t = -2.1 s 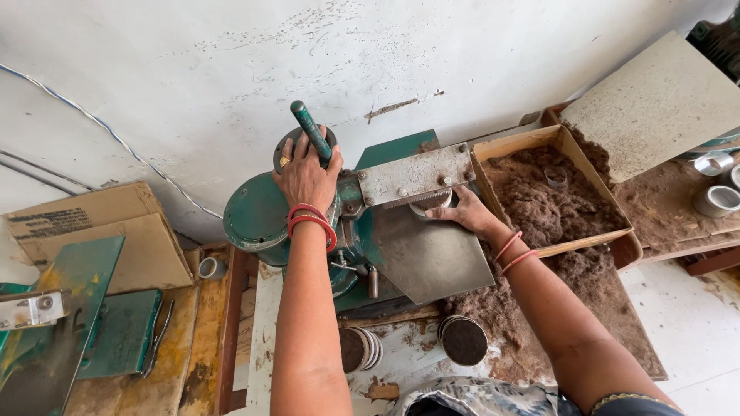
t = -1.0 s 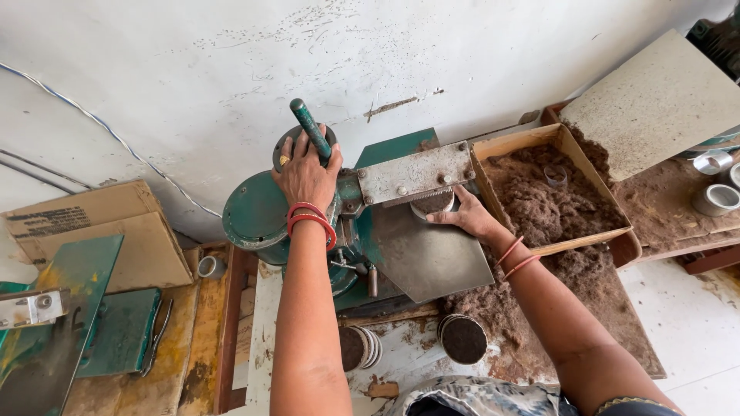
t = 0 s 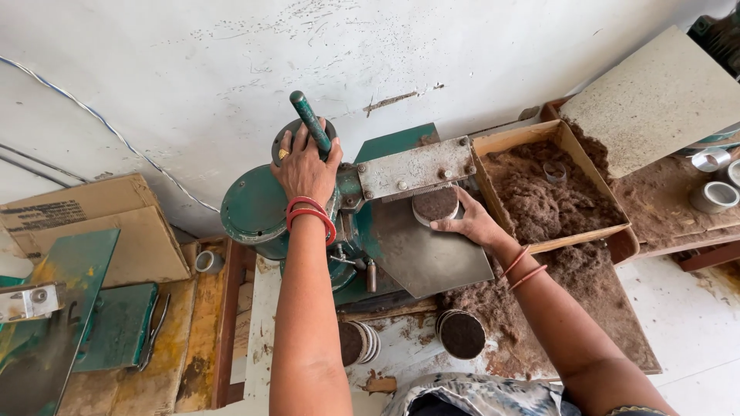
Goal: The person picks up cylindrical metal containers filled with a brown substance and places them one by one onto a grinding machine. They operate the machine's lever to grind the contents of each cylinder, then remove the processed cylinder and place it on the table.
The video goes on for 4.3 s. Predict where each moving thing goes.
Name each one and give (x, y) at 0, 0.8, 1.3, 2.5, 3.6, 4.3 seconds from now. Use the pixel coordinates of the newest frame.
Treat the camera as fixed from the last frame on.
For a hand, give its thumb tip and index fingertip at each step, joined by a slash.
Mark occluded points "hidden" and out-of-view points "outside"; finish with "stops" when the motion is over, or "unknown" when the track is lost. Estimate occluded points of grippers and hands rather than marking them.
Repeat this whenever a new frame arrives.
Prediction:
metal cylinder with brown filling: (435, 206) (443, 220) (431, 200) (432, 195) (427, 338) (411, 337)
metal cylinder with brown filling: (462, 335) (462, 335) (462, 335) (462, 335) (462, 335) (458, 243)
right hand: (433, 227)/(440, 188) (452, 249)/(452, 198) (429, 210)/(443, 182) (425, 199)/(432, 183) (430, 365)/(444, 325) (444, 274)/(437, 234)

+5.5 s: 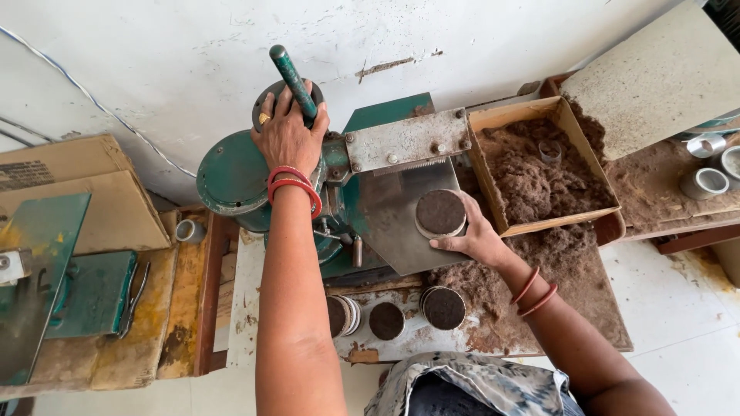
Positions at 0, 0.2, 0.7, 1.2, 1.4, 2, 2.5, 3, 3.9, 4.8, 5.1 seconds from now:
metal cylinder with brown filling: (441, 214) (435, 208) (426, 188) (421, 178) (421, 171) (424, 190) (421, 171) (428, 200) (424, 187) (422, 170) (428, 198)
right hand: (432, 246)/(449, 186) (429, 241)/(436, 184) (422, 217)/(438, 168) (415, 190)/(437, 155) (414, 180)/(420, 160) (421, 218)/(436, 171) (413, 177)/(419, 155) (432, 229)/(436, 175) (423, 209)/(445, 167) (415, 175)/(425, 162) (431, 222)/(440, 176)

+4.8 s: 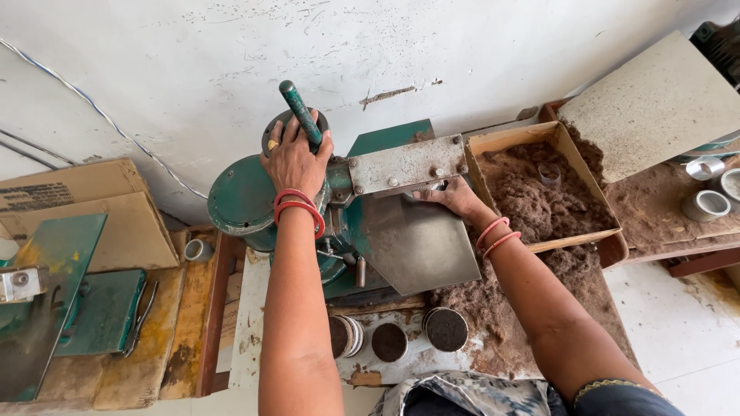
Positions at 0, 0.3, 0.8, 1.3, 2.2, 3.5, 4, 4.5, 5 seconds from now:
metal cylinder with brown filling: (424, 192) (430, 218) (425, 205) (424, 199) (426, 194) (397, 329) stops
metal cylinder with brown filling: (446, 329) (446, 329) (446, 329) (446, 329) (446, 329) (450, 311) (447, 231) (440, 234) (451, 230)
right hand: (418, 196)/(427, 184) (433, 242)/(442, 197) (424, 224)/(443, 184) (422, 209)/(439, 185) (421, 201)/(431, 183) (439, 340)/(431, 294) (432, 258)/(424, 218) (433, 262)/(419, 224) (439, 261)/(463, 192)

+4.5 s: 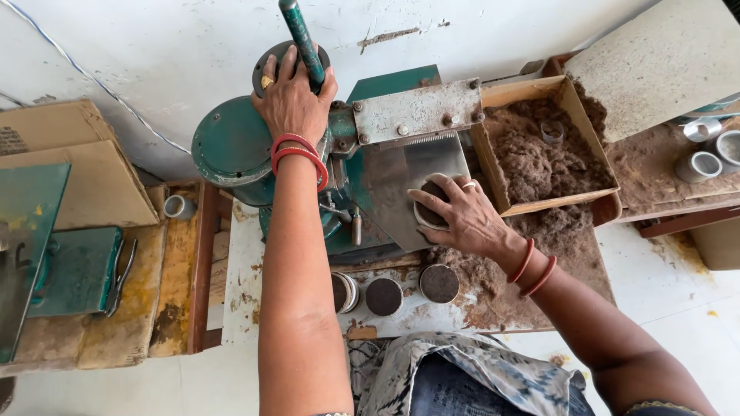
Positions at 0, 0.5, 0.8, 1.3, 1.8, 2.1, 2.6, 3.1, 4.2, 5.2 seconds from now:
metal cylinder with brown filling: (435, 205) (445, 201) (436, 181) (425, 159) (424, 149) (436, 185) (421, 160) (424, 160) (425, 156) (425, 148)
right hand: (425, 234)/(412, 192) (432, 232)/(460, 158) (432, 212)/(445, 161) (421, 181)/(447, 137) (420, 161)/(431, 134) (442, 218)/(448, 161) (420, 178)/(441, 142) (421, 178)/(444, 138) (421, 172)/(438, 135) (419, 156)/(424, 135)

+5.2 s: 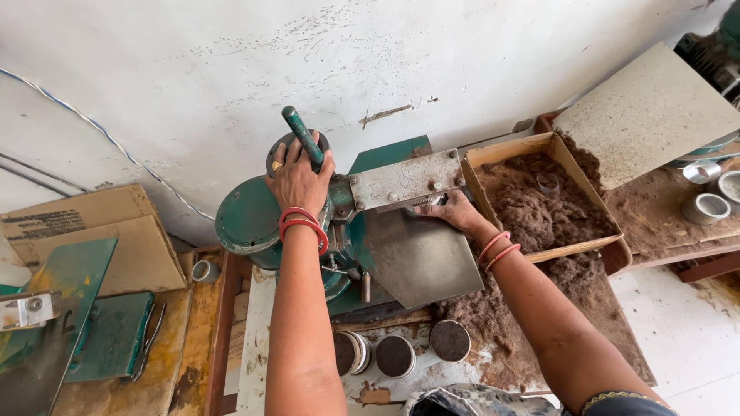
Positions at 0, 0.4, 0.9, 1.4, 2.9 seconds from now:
metal cylinder with brown filling: (425, 205) (435, 231) (424, 210) (435, 232) (430, 223)
right hand: (419, 212)/(425, 193) (444, 260)/(446, 208) (422, 222)/(438, 192) (438, 256)/(440, 211) (428, 248)/(440, 204)

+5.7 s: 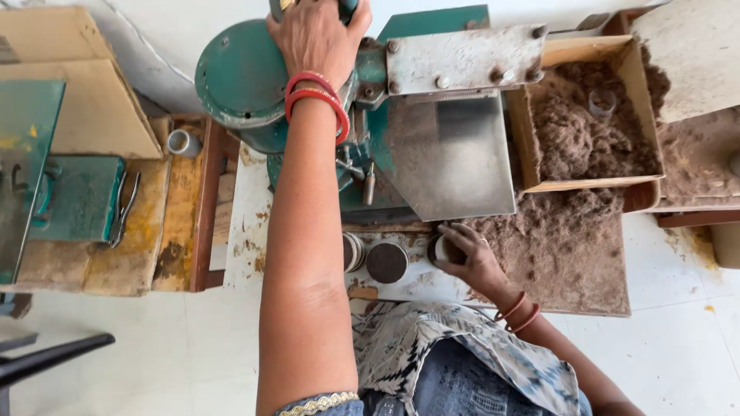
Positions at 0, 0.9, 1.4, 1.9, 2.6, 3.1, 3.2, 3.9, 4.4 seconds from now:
metal cylinder with brown filling: (446, 251) (475, 169) (475, 159) (478, 153) (459, 117) (461, 106) (460, 106) (457, 118) (459, 105)
right hand: (445, 258)/(448, 225) (449, 199)/(459, 133) (448, 185)/(446, 146) (459, 186)/(489, 126) (448, 145)/(483, 96) (448, 115)/(454, 89) (448, 119)/(458, 88) (450, 143)/(478, 98) (447, 113)/(460, 85)

